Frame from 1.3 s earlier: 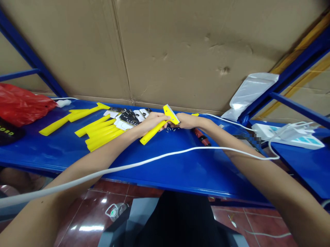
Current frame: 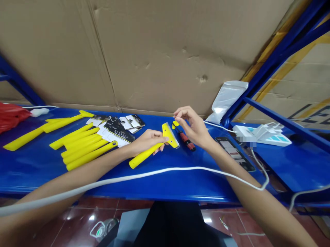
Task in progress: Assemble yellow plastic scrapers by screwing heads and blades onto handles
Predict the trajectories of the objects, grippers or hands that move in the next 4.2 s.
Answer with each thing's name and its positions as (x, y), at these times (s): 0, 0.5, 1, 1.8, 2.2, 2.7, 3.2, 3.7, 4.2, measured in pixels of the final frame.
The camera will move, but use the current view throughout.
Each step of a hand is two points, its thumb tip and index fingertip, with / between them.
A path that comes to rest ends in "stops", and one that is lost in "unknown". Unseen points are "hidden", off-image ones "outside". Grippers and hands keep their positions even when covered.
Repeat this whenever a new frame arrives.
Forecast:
yellow plastic scraper with blade: (156, 145) (158, 152) (158, 150) (158, 148) (169, 136) (170, 135) (169, 134) (157, 131) (150, 126)
left hand: (172, 139)/(168, 144) (175, 144)/(168, 149) (175, 143)/(169, 149) (174, 141)/(167, 146) (169, 143)/(168, 128) (160, 143)/(178, 139) (160, 141)/(176, 137) (165, 131)/(165, 119) (156, 124)/(154, 112)
right hand: (177, 117)/(177, 119) (168, 134)/(170, 136) (178, 119)/(180, 118) (167, 135)/(170, 140) (169, 129)/(175, 135) (170, 127)/(177, 135) (170, 129)/(175, 134) (184, 111)/(174, 119) (178, 124)/(178, 123)

